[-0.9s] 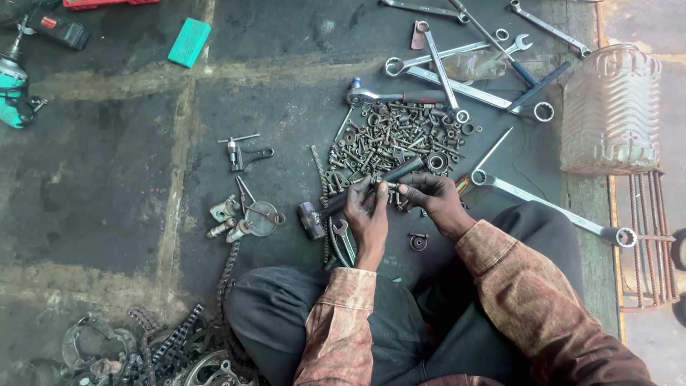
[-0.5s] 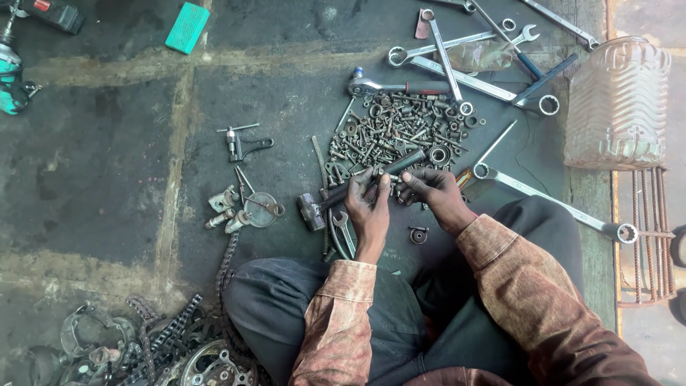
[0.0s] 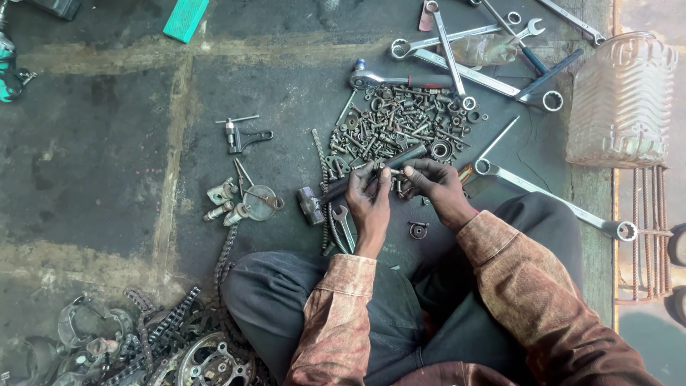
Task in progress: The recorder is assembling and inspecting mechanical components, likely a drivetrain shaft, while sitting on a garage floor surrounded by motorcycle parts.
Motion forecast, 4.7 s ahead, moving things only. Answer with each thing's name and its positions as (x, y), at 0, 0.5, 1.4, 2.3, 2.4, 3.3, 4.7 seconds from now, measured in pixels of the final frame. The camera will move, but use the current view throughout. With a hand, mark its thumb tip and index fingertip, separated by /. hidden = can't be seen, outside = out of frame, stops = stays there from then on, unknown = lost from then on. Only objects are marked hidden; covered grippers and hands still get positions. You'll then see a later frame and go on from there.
steel bolt: (394, 172) (393, 173) hidden (361, 191) (363, 190) (372, 185) (398, 193)
small U-shaped metal bracket: (377, 166) (376, 168) (347, 186) (278, 183) stops
left hand: (388, 172)/(378, 165) (387, 172)/(377, 165) (333, 170)/(336, 173) (374, 178)/(373, 180) (374, 179)/(374, 180) (387, 177)/(387, 170) (405, 189)/(400, 191)
right hand: (407, 172)/(402, 167) (404, 176)/(401, 166) (422, 166)/(414, 164) (427, 151)/(410, 138) (421, 154)/(408, 140) (423, 140)/(423, 136) (420, 194)/(417, 199)

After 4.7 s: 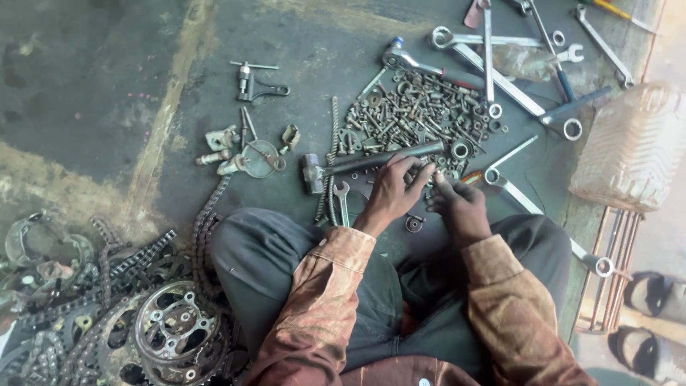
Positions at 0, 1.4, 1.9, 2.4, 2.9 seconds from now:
steel bolt: (420, 172) (400, 167) (411, 163) stops
left hand: (430, 168)/(422, 170) (411, 164)/(408, 163) (409, 173)/(412, 157) (410, 169)/(414, 156) (417, 166)/(415, 160)
right hand: (442, 177)/(435, 182) (449, 148)/(452, 140) (480, 112)/(491, 107) (483, 118)/(495, 124) (488, 124)/(495, 111)

